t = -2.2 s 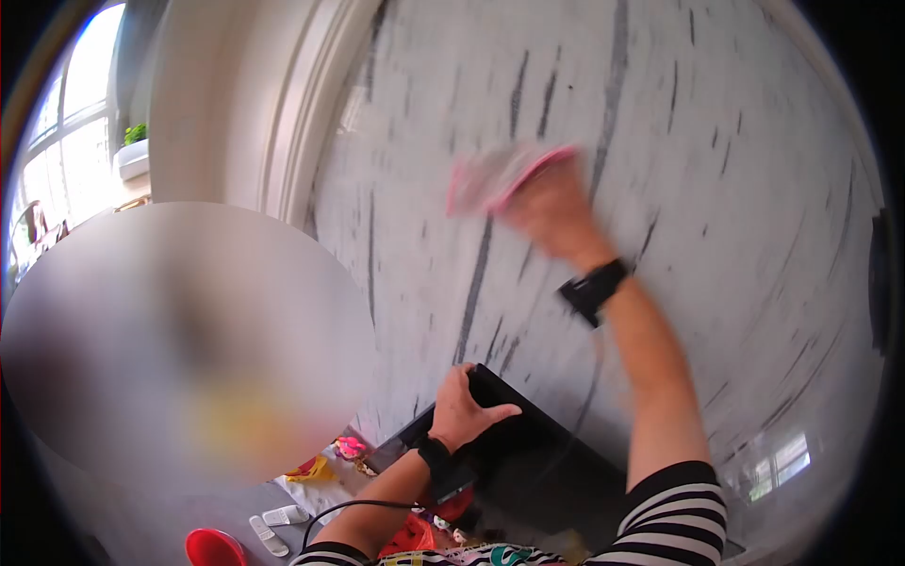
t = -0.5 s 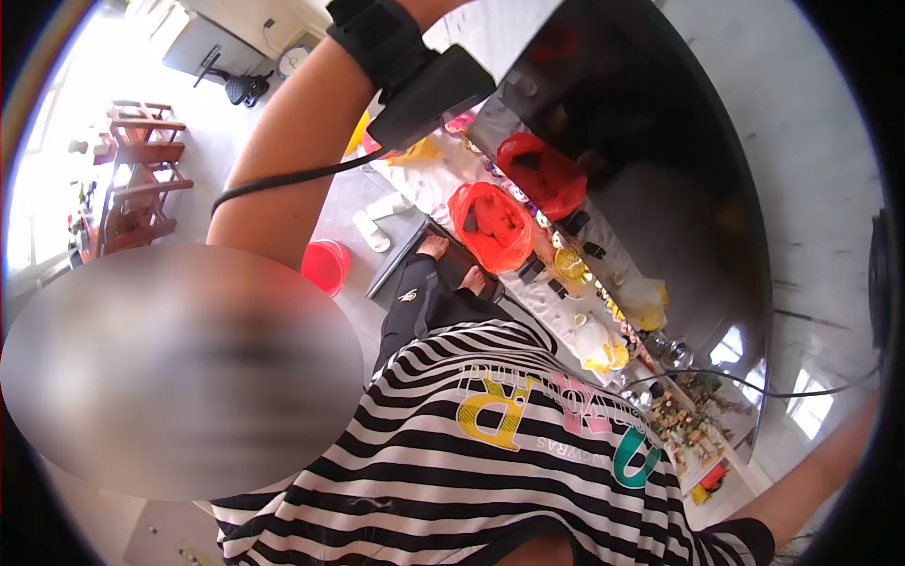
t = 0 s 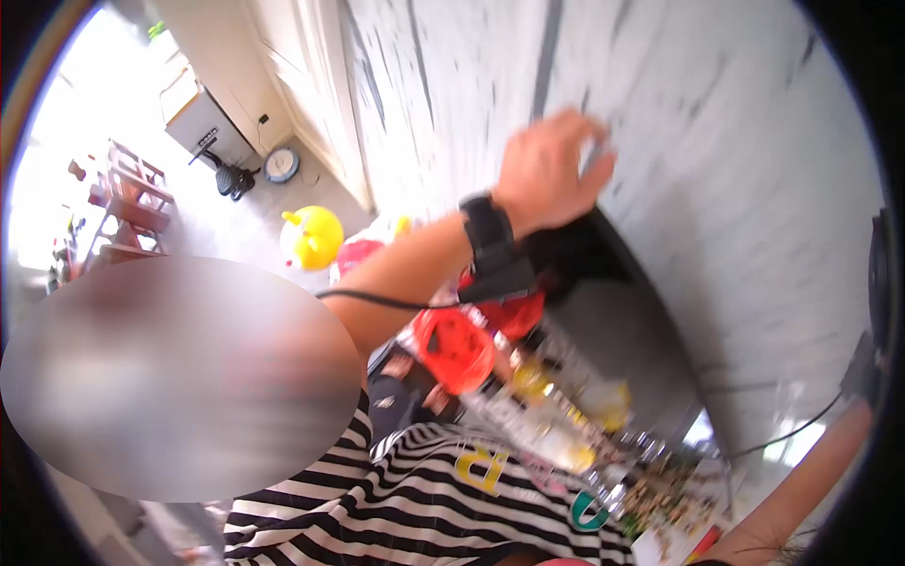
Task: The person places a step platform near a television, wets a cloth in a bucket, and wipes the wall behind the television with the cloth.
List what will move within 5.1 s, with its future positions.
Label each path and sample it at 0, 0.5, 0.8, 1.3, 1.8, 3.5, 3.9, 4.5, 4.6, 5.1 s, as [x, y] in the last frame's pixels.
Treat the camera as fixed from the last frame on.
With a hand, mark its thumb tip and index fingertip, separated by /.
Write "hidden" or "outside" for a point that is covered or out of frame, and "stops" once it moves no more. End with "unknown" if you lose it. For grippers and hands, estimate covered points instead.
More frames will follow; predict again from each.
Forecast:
pink and white cloth: hidden hidden hidden hidden hidden [743, 433] [798, 478] hidden hidden [778, 458]

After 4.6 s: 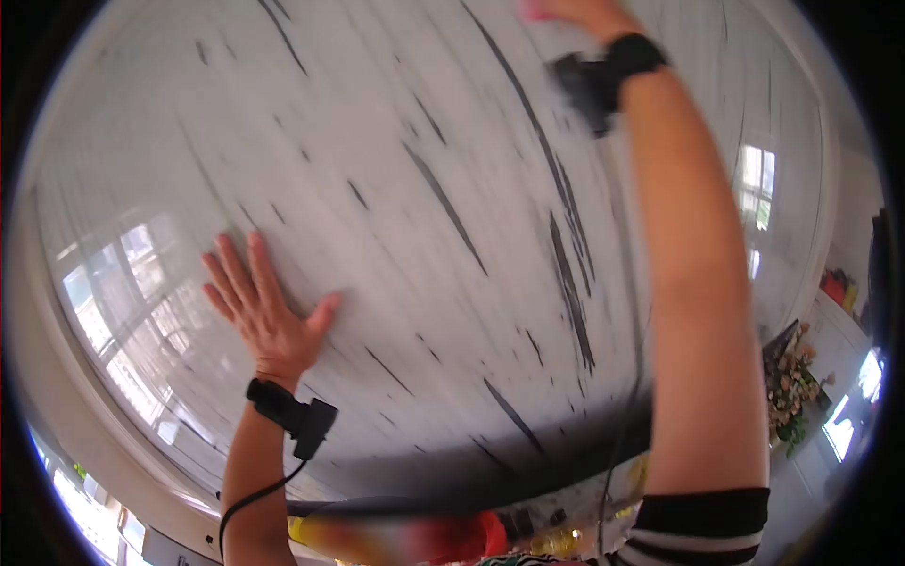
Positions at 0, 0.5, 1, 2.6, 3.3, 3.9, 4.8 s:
pink and white cloth: [534, 10] [713, 296] [616, 456] [393, 518] [262, 533] [278, 531] outside
left hand: [335, 285]/[257, 229] [341, 290]/[262, 236] [314, 285]/[240, 235] [259, 471]/[214, 411] unknown
right hand: outside [709, 281]/[705, 283] [590, 487]/[605, 458] [370, 521]/[364, 502] [266, 540]/[268, 538] [295, 536]/[287, 530] outside

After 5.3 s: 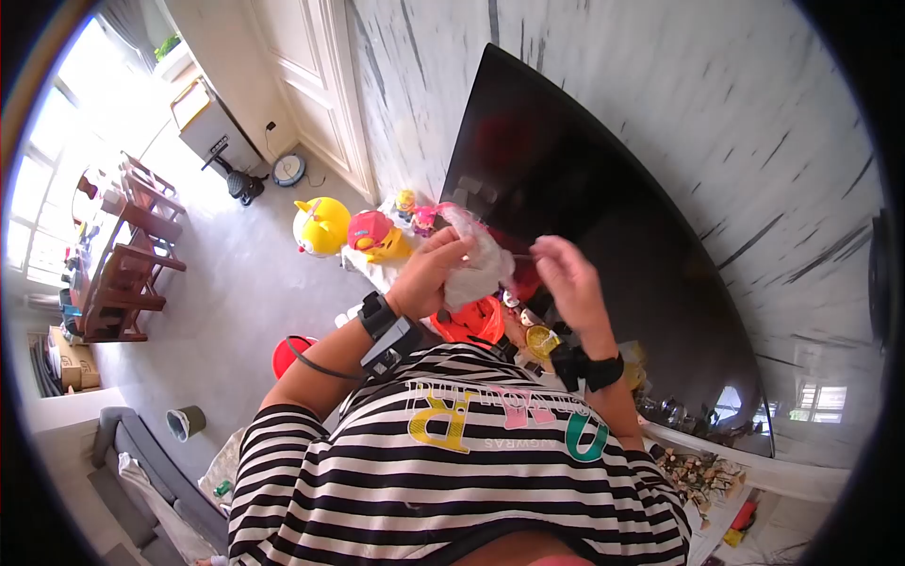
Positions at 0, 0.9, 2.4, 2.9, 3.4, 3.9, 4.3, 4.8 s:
pink and white cloth: [475, 258] [520, 93] [475, 440] [447, 423] [430, 414] [451, 416] [485, 416] [466, 404]
left hand: [473, 236]/[484, 231] [334, 343]/[339, 344] [583, 152]/[608, 119] [586, 151]/[595, 122] [587, 149]/[595, 122] [579, 111]/[578, 65] [587, 193]/[597, 148] [579, 234]/[595, 195]
right hand: [539, 262]/[539, 237] [509, 75]/[509, 66] [487, 432]/[492, 431] [448, 430]/[450, 428] [424, 423]/[427, 419] [463, 410]/[459, 411] [493, 407]/[494, 407] [458, 398]/[467, 399]

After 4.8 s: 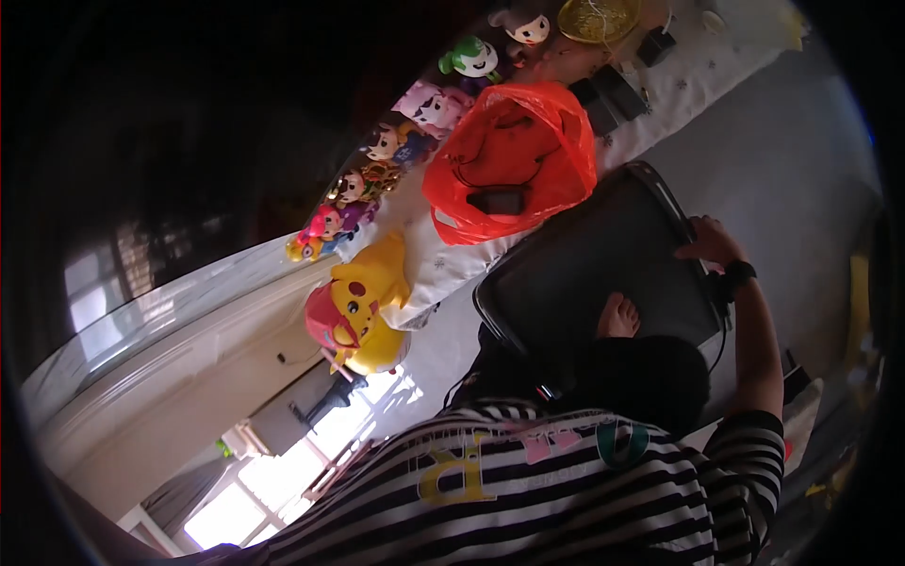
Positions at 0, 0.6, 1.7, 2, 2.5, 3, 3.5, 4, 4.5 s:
pink and white cloth: [701, 233] [667, 423] [592, 507] [545, 453] [500, 428] [518, 426] [549, 402] [547, 415] [577, 394]
dark gray step platform: [601, 269] [601, 269] [601, 269] [601, 269] [601, 269] [601, 269] [614, 298] [614, 318] [639, 289]
right hand: [682, 249]/[691, 224] [682, 397]/[683, 390] [605, 504]/[614, 501] [559, 444]/[566, 440] [514, 418]/[517, 417] [531, 415]/[550, 415] [586, 399]/[581, 393] [579, 402]/[570, 398] [611, 388]/[607, 385]

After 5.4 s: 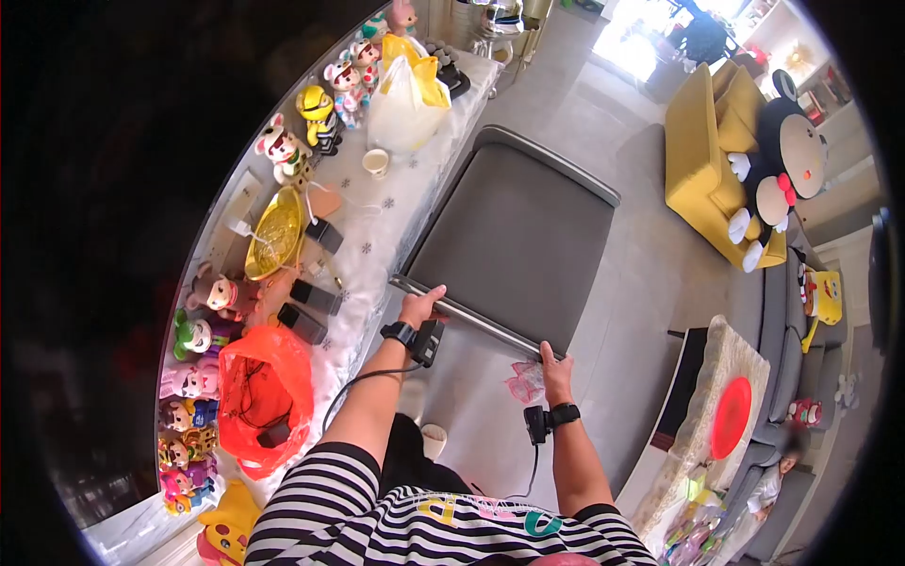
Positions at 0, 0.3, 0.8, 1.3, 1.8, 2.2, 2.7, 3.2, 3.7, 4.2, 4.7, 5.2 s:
pink and white cloth: [526, 382] [531, 342] [545, 311] [538, 318] [542, 315] [536, 306] [566, 244] [530, 300] [437, 460] [458, 535] stops
dark gray step platform: [512, 241] [523, 190] [534, 153] [530, 159] [521, 155] [516, 156] [496, 177] stops
left hand: [444, 283]/[441, 295] [465, 209]/[461, 223] [483, 156]/[477, 169] [481, 158]/[477, 172] [472, 156]/[468, 167] [475, 121]/[456, 137] unknown
right hand: [544, 340]/[553, 343] [557, 263]/[570, 274] [569, 202]/[583, 218] [567, 211]/[582, 226] [565, 198]/[577, 215] [560, 207]/[577, 226] [558, 218]/[561, 234] [528, 356]/[528, 348] outside outside [424, 557]/[421, 548] [429, 560]/[427, 546]

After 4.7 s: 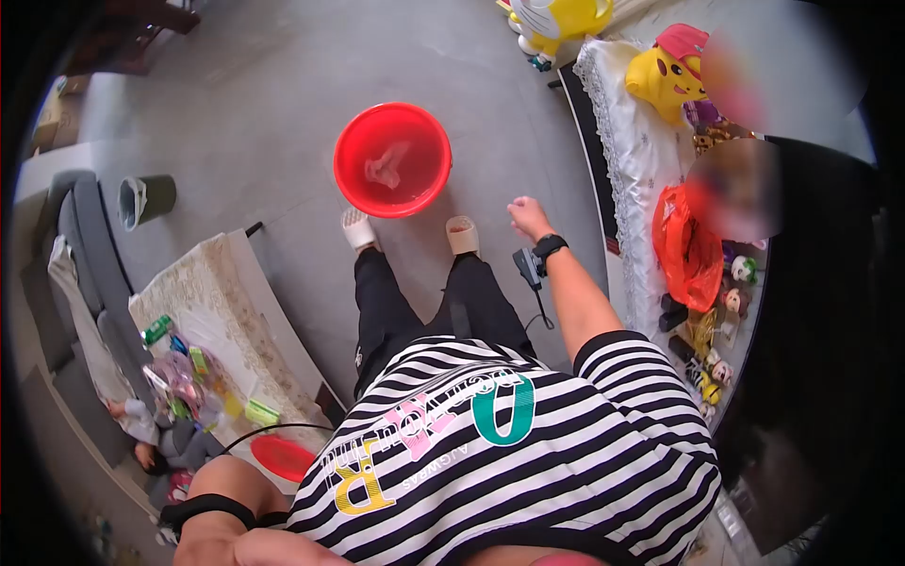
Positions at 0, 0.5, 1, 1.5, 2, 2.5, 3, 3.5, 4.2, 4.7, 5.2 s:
pink and white cloth: [386, 166] [386, 166] [386, 166] [386, 166] [386, 166] [386, 166] [386, 166] [386, 166] [386, 166] [386, 166] [563, 358]
red bucket: [393, 160] [393, 160] [393, 160] [391, 164] [389, 157] [434, 218] [537, 330] [572, 367] [584, 375] [562, 358] [558, 356]
left hand: outside [130, 242]/[141, 217] [203, 197]/[223, 183] [150, 257]/[167, 244] [45, 290]/[83, 206] [179, 271]/[212, 253] [509, 348]/[515, 321] [671, 324]/[661, 314] [646, 387]/[639, 382] [609, 380]/[600, 372] [605, 357]/[597, 353]
right hand: [508, 205]/[511, 205] [456, 161]/[465, 170] [456, 134]/[449, 154] [430, 149]/[441, 151] [381, 187]/[386, 186] [438, 238]/[441, 235] [541, 347]/[536, 344] [573, 383]/[569, 382] [583, 389]/[578, 384] [566, 352]/[566, 343] [560, 359]/[562, 359]

